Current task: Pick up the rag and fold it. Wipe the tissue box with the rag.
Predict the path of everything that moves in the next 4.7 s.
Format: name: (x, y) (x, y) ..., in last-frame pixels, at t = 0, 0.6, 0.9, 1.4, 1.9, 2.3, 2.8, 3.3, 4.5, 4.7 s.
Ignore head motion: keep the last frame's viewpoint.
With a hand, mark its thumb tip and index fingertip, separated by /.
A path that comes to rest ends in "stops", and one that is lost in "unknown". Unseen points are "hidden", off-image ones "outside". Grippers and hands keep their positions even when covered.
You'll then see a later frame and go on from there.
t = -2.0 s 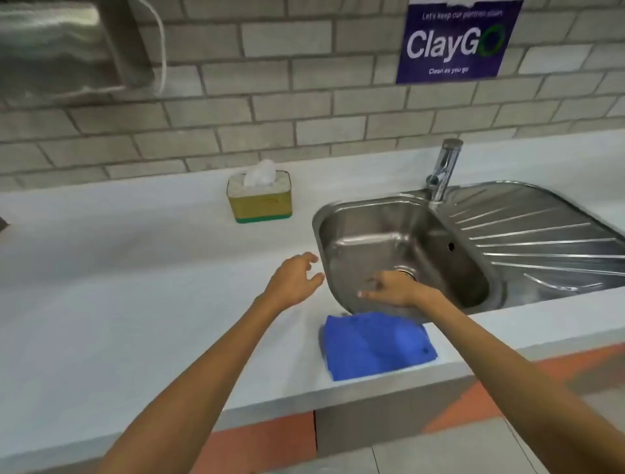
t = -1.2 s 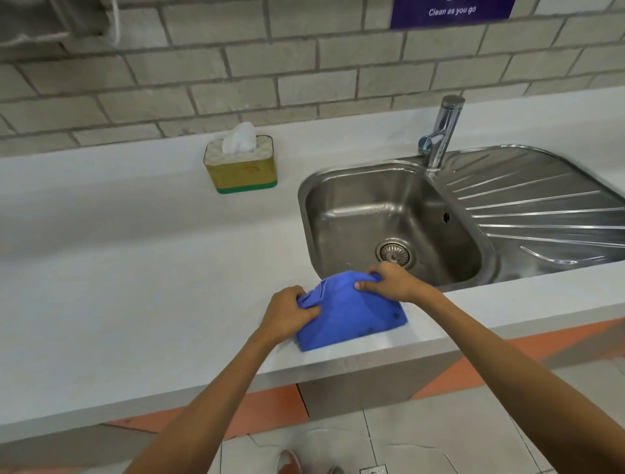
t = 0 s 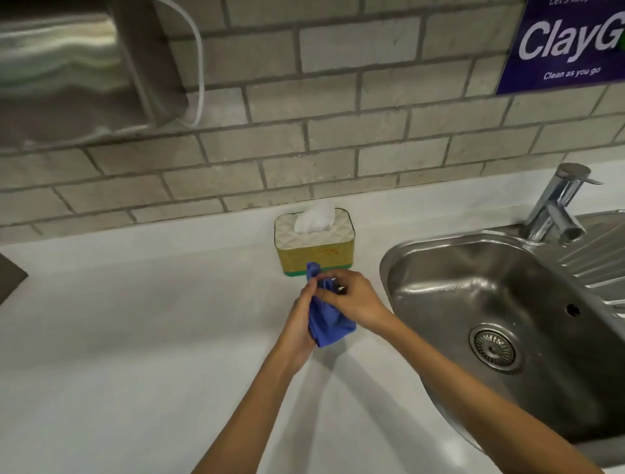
blue rag: (328, 315) (256, 252) (265, 242) (268, 273) (267, 286) (272, 277) (260, 263) (335, 283) (314, 280) (352, 283)
yellow and green tissue box: (314, 240) (314, 240) (315, 242) (325, 279) (329, 307) (330, 298) (327, 292) (329, 289) (331, 290) (320, 289)
left hand: (313, 287)/(331, 276) (259, 254)/(251, 257) (275, 246)/(268, 247) (278, 271)/(269, 277) (275, 279)/(262, 291) (278, 270)/(265, 279) (267, 267)/(263, 269) (349, 291)/(321, 275) (330, 285)/(321, 265) (374, 299)/(369, 275)
right hand: (316, 290)/(315, 281) (349, 233)/(354, 228) (344, 242)/(340, 232) (357, 274)/(354, 260) (362, 300)/(365, 278) (360, 335)/(374, 258) (360, 328)/(361, 256) (358, 322)/(362, 255) (357, 326)/(363, 260) (361, 322)/(361, 263)

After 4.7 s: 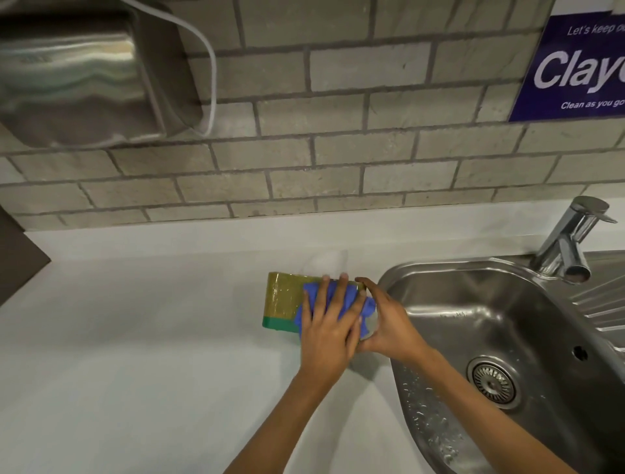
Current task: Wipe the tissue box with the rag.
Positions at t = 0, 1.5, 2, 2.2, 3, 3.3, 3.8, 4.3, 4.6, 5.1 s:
blue rag: (337, 301) (292, 304) (271, 339) (271, 341) (298, 341) (272, 346) (255, 314) (266, 364) (276, 360) (269, 338)
yellow and green tissue box: (309, 303) (317, 315) (308, 319) (306, 315) (310, 304) (314, 312) (312, 306) (323, 319) (324, 317) (324, 323)
left hand: (358, 318)/(357, 294) (311, 308)/(300, 286) (254, 321)/(252, 319) (251, 324)/(258, 327) (325, 328)/(289, 330) (295, 332)/(280, 316) (270, 301)/(265, 289) (258, 342)/(263, 337) (281, 322)/(276, 319) (276, 289)/(273, 310)
right hand: (344, 340)/(351, 281) (336, 356)/(351, 282) (328, 367)/(360, 302) (327, 376)/(354, 312) (332, 330)/(374, 302) (364, 315)/(381, 300) (353, 269)/(346, 272) (365, 326)/(365, 308) (360, 327)/(359, 304) (361, 304)/(365, 297)

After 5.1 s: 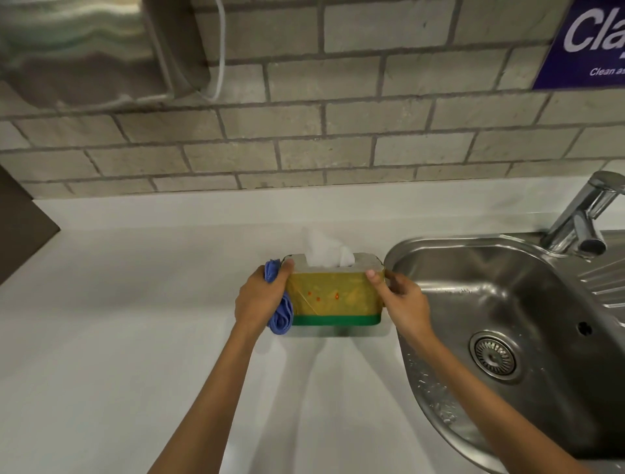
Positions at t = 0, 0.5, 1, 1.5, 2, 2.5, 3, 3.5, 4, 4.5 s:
blue rag: (279, 305) (274, 283) (282, 264) (304, 261) (329, 261) (345, 272) (353, 275) (351, 274) (289, 273) (275, 303)
yellow and green tissue box: (334, 291) (331, 278) (331, 270) (335, 271) (327, 270) (322, 271) (322, 272) (315, 274) (325, 279) (325, 290)
left hand: (287, 257)/(283, 279) (287, 238)/(276, 270) (264, 235)/(267, 233) (331, 269)/(313, 253) (349, 281)/(344, 252) (360, 295)/(360, 266) (362, 301)/(366, 272) (382, 296)/(372, 269) (299, 278)/(278, 252) (266, 284)/(266, 289)
right hand: (371, 272)/(375, 269) (351, 314)/(375, 240) (352, 304)/(369, 237) (353, 303)/(364, 245) (354, 303)/(364, 246) (357, 304)/(366, 246) (355, 304)/(366, 247) (353, 303)/(363, 251) (347, 315)/(364, 254) (343, 332)/(364, 271)

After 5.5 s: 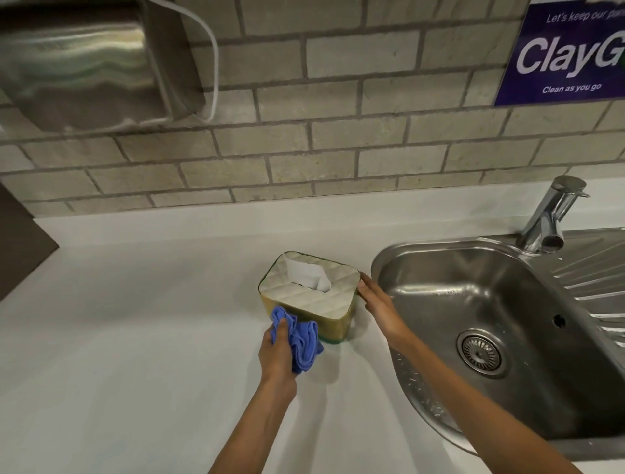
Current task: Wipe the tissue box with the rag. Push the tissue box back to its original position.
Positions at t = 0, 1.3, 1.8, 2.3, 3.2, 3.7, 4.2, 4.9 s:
blue rag: (299, 339) (362, 387) (465, 458) (459, 470) (442, 452) (442, 452) hidden hidden
yellow and green tissue box: (310, 295) (307, 296) (307, 296) (307, 296) (306, 291) (297, 277) (301, 248) (309, 233)
left hand: (285, 317)/(292, 318) (369, 394)/(371, 370) (447, 467)/(429, 431) (417, 456)/(405, 433) (300, 308)/(296, 310) (259, 277)/(256, 267) (263, 231)/(259, 231) (273, 218)/(269, 216)
right hand: (356, 283)/(356, 270) (379, 383)/(381, 370) (533, 452)/outside outside/(525, 440) (349, 282)/(347, 275) (338, 268)/(341, 268) (321, 246)/(339, 242) (323, 236)/(345, 230)

